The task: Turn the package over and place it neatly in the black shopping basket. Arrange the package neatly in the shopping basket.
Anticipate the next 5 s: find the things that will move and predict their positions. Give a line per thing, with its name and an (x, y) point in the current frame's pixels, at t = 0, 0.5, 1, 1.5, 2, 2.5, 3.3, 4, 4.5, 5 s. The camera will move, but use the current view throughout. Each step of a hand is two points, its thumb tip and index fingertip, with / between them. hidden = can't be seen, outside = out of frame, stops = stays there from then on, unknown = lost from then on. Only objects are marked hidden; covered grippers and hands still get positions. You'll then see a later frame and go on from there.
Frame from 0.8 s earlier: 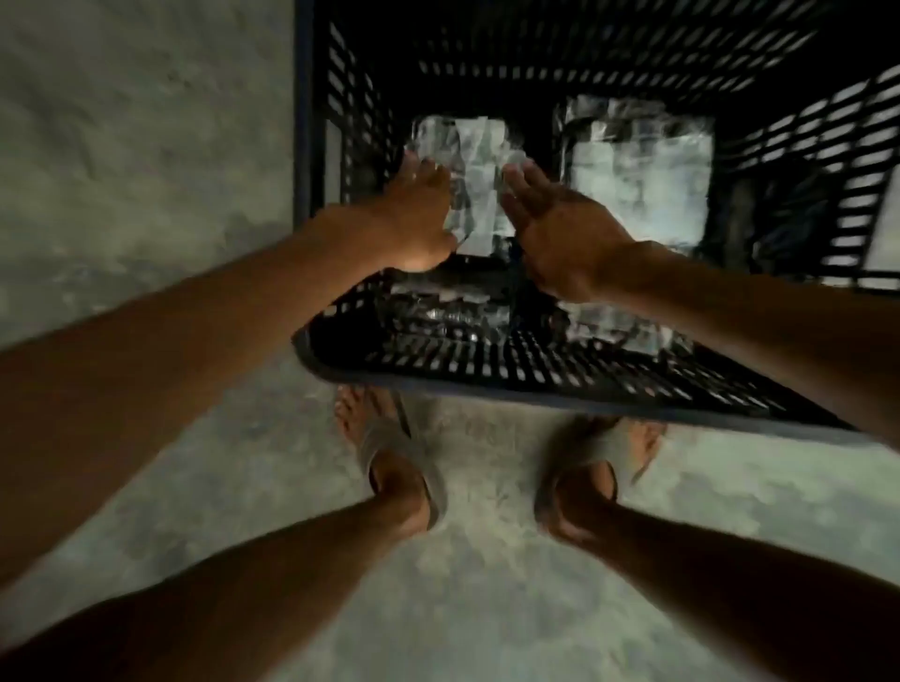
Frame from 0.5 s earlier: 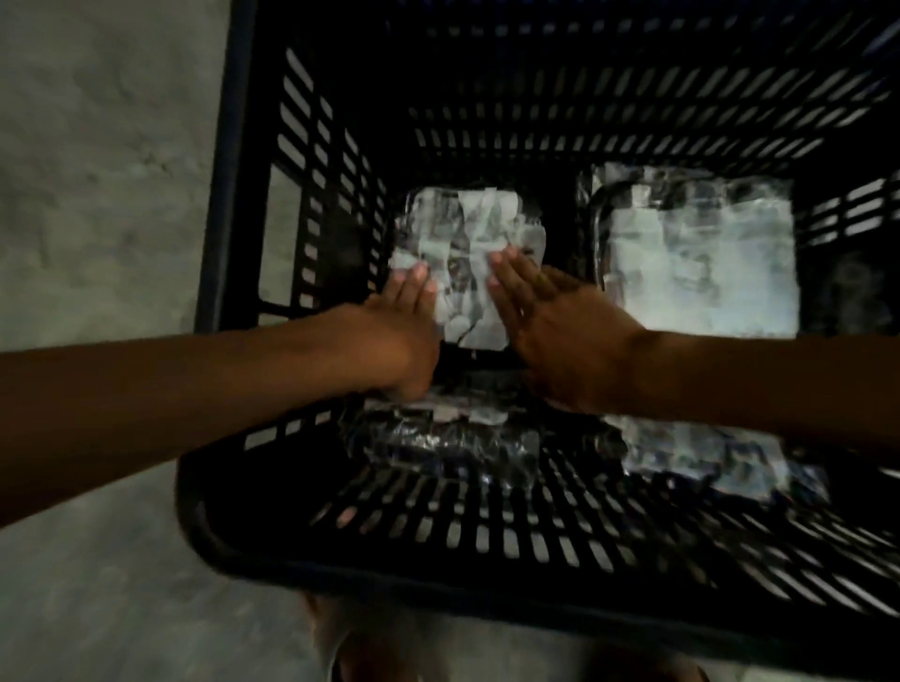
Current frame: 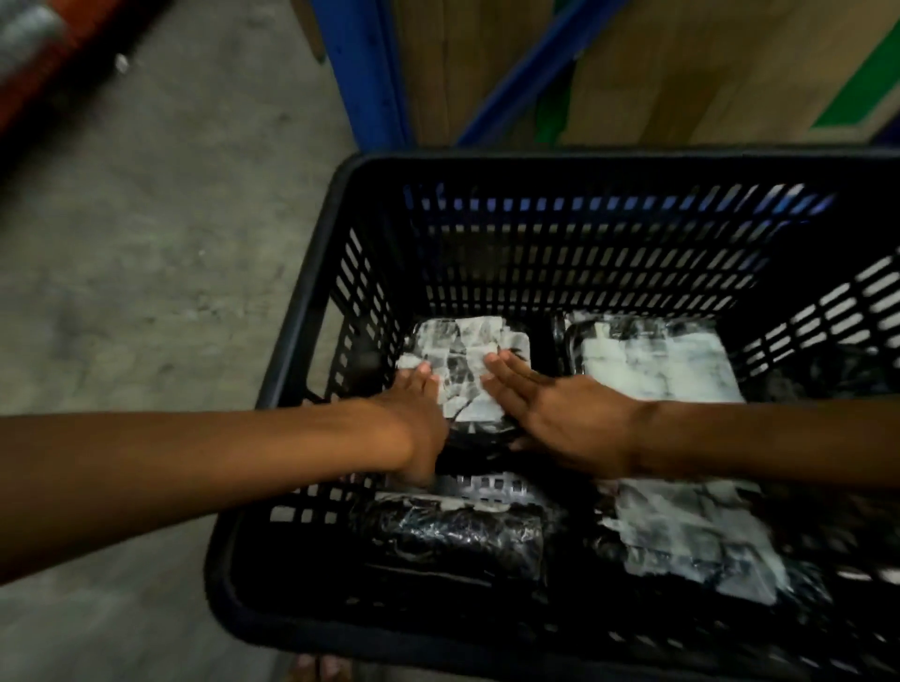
black wrapped package with plain white label: (468, 374) (509, 318) (474, 361) (471, 382) (480, 438) stops
black wrapped package with barcode label: (457, 534) (457, 534) (457, 534) (457, 534) (472, 539) (503, 344) (461, 357) (472, 417) stops
black wrapped package with barcode label and white back: (654, 368) (654, 368) (654, 368) (654, 368) (654, 368) (654, 368) (654, 368) (674, 371) (636, 242) (469, 341)
left hand: (427, 457)/(432, 377) (481, 267)/(455, 233) (428, 297)/(411, 287) (448, 354)/(443, 334) (430, 597)/(437, 534) (427, 203)/(427, 266) (525, 349)/(502, 266) (611, 421)/(642, 326) (539, 255)/(545, 245) (426, 363)/(434, 324)
right hand: (512, 431)/(487, 368) (591, 207)/(560, 236) (495, 325)/(516, 316) (505, 349)/(519, 336) (505, 594)/(483, 535) (597, 219)/(564, 284) (584, 319)/(603, 320) (693, 425)/(684, 338) (724, 212)/(663, 213) (501, 330)/(501, 314)

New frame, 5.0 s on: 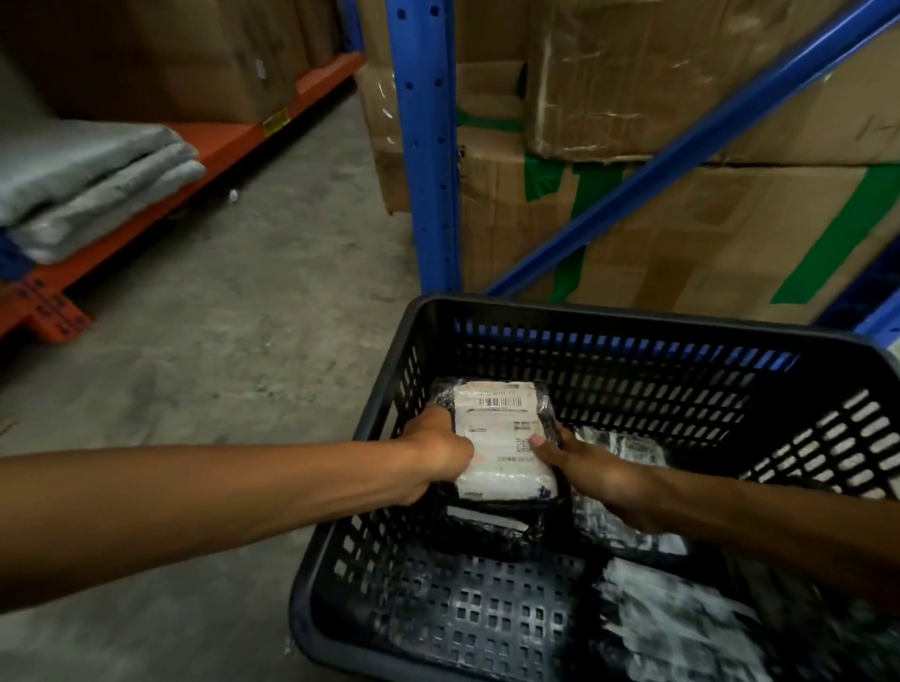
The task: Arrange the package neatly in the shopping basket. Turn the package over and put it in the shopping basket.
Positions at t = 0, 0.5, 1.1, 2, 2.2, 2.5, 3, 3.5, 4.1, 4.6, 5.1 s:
black wrapped package with barcode label and white back: (499, 440) (523, 434) stops
small black wrapped package with worn label: (626, 471) (626, 471) (641, 478) (668, 487) (656, 488) (663, 487) (709, 531) stops
black wrapped package with barcode label and patchy back: (682, 626) (682, 626) (682, 626) (682, 626) (682, 626) (682, 626) (698, 641) (798, 544) (678, 477) (732, 487) (732, 487)
black wrapped package with large white label: (823, 612) (823, 612) (823, 612) (823, 612) (823, 612) (823, 612) (823, 612) (823, 612) (823, 612) (843, 601) (852, 592)
left hand: (460, 455)/(466, 423) (623, 475)/(620, 437) (592, 548)/(612, 490) (614, 436)/(598, 429) (616, 480)/(614, 478) (626, 539)/(617, 512) (597, 662)/(656, 589) (657, 397)/(681, 455) (661, 451)/(644, 441) (755, 676)/(750, 639) outside/(851, 656)
right hand: (523, 434)/(522, 420) (679, 506)/(658, 467) (686, 522)/(657, 473) (663, 447)/(666, 443) (654, 456)/(663, 457) (669, 478)/(672, 470) outside/(731, 645) (798, 441)/(759, 448) (648, 452)/(668, 441) (833, 582)/(785, 546) (866, 621)/(809, 580)

